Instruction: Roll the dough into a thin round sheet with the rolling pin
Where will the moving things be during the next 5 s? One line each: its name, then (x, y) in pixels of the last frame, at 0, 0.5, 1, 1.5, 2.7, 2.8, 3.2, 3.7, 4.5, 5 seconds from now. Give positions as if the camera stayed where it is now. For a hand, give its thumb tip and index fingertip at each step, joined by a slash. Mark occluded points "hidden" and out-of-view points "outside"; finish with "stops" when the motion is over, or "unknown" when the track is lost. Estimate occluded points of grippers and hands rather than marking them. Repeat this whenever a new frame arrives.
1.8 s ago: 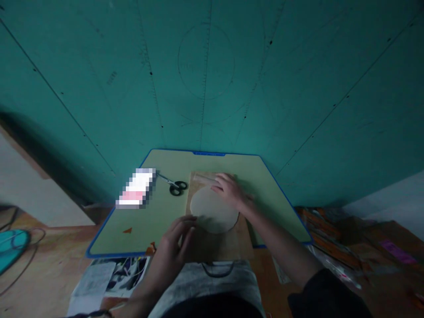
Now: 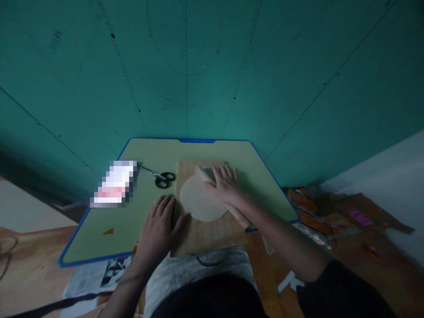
wooden rolling pin: (221, 193) (226, 194) (218, 182) (206, 180) (216, 202) (209, 196) (207, 190) (211, 198) (217, 201) (223, 194)
left hand: (185, 214)/(176, 198) (184, 214)/(176, 199) (181, 206)/(176, 189) (196, 173)/(196, 169) (220, 230)/(209, 203) (213, 216)/(204, 194) (221, 212)/(219, 184) (216, 217)/(215, 194) (221, 227)/(220, 200) (210, 223)/(222, 194)
right hand: (203, 185)/(212, 170) (212, 178)/(221, 167) (209, 181)/(204, 179) (219, 165)/(217, 160) (230, 187)/(226, 177) (220, 178)/(215, 171) (203, 173)/(204, 161) (207, 173)/(205, 168) (212, 182)/(207, 170) (236, 179)/(233, 165)

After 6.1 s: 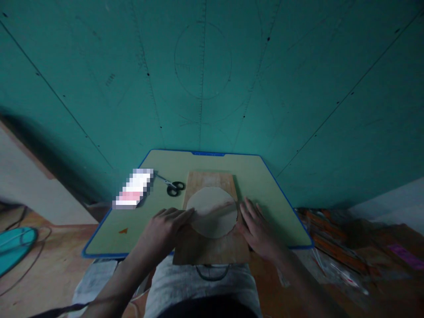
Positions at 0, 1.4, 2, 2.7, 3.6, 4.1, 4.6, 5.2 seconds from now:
wooden rolling pin: (211, 215) (215, 192) (216, 198) (215, 203) (211, 214) (212, 215) (218, 232) (213, 232)
left hand: (188, 221)/(196, 213) (208, 175)/(205, 172) (207, 182)/(206, 178) (211, 201)/(206, 193) (213, 217)/(204, 197) (214, 221)/(204, 200) (225, 256)/(226, 231) (181, 220)/(184, 211)
right hand: (235, 222)/(234, 201) (225, 176)/(225, 175) (223, 188)/(223, 181) (224, 201)/(223, 191) (216, 197)/(218, 185) (217, 196)/(215, 185) (236, 235)/(233, 220) (236, 239)/(237, 223)

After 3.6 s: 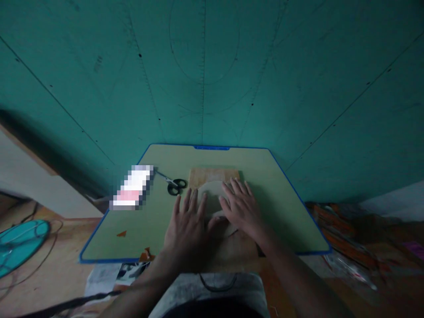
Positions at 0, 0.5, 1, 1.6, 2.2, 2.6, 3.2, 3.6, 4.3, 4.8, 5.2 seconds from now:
wooden rolling pin: (216, 216) (217, 216) (224, 235) (218, 236) (281, 232) (338, 243) (333, 244) (325, 229) (283, 196) (260, 186) (244, 189)
round sheet of dough: (215, 206) (215, 206) (215, 206) (215, 206) (215, 206) (217, 203) (216, 206) (218, 213) (218, 212) (216, 213) (217, 216)
left hand: (218, 219)/(207, 197) (219, 224)/(208, 200) (231, 264)/(233, 236) (182, 223)/(186, 211) (236, 207)/(231, 196) (246, 207)/(243, 193) (241, 220)/(239, 219) (235, 225)/(231, 210) (236, 235)/(235, 237) (236, 272)/(236, 244) (193, 236)/(197, 238)
right hand: (221, 196)/(222, 183) (222, 195)/(220, 183) (244, 239)/(240, 222) (244, 244)/(244, 227) (278, 251)/(276, 238) (317, 268)/(304, 260) (319, 270)/(301, 260) (318, 261)/(300, 250) (305, 231)/(297, 229) (279, 210)/(280, 212) (264, 203)/(265, 206)

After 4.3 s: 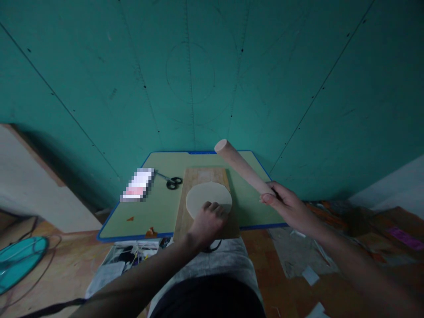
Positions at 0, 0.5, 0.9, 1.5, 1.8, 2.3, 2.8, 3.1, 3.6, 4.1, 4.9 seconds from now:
wooden rolling pin: (248, 174) (236, 172) (228, 180) (201, 212) (198, 217) (196, 201) (200, 210) (206, 204) (211, 189) (212, 194) (213, 192)
left hand: (223, 217)/(223, 219) (224, 243)/(223, 222) (187, 214)/(191, 217) (175, 222)/(173, 205) (178, 225)/(182, 215) (183, 194)/(181, 191) (193, 213)/(189, 200) (206, 196)/(202, 191) (211, 173)/(207, 173) (214, 180)/(212, 178) (217, 174)/(215, 176)
right hand: (261, 194)/(261, 197) (249, 187)/(252, 190) (244, 189)/(245, 191) (221, 212)/(218, 206) (214, 212)/(211, 201) (204, 181)/(204, 178) (211, 210)/(211, 200) (216, 210)/(216, 197) (222, 178)/(223, 175) (225, 195)/(225, 187) (222, 198)/(222, 189)

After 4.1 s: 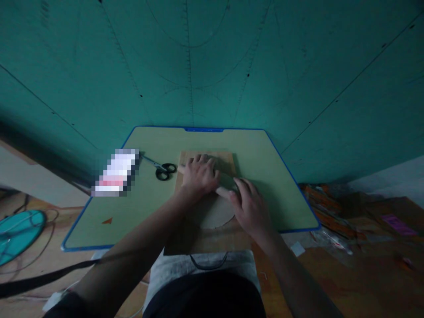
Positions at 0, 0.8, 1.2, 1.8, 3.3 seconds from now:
wooden rolling pin: (213, 186) (215, 184) (226, 174) (210, 199) (202, 205)
left hand: (216, 169)/(213, 164) (221, 161)/(218, 161) (238, 144)/(232, 146) (192, 209)/(196, 192) (194, 214)/(194, 210)
right hand: (231, 190)/(231, 179) (226, 194)/(227, 181) (242, 173)/(241, 170) (223, 195)/(223, 185) (214, 208)/(210, 199)

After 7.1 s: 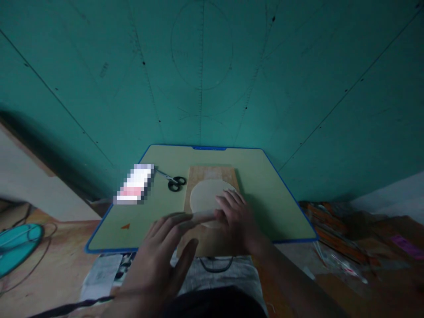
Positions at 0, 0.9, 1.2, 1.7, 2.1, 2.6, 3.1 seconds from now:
wooden rolling pin: (202, 217) (212, 227) (214, 223) (213, 213) (215, 223) (213, 207) (212, 215)
left hand: (190, 238)/(197, 224) (198, 230)/(198, 229) (193, 216)/(192, 219) (192, 199)/(191, 199) (190, 213)/(192, 213) (192, 192)/(193, 193) (178, 205)/(176, 210)
right hand: (215, 210)/(215, 199) (241, 208)/(236, 209) (240, 205)/(236, 203) (236, 190)/(235, 189) (243, 207)/(241, 206) (234, 186)/(234, 187) (244, 202)/(241, 205)

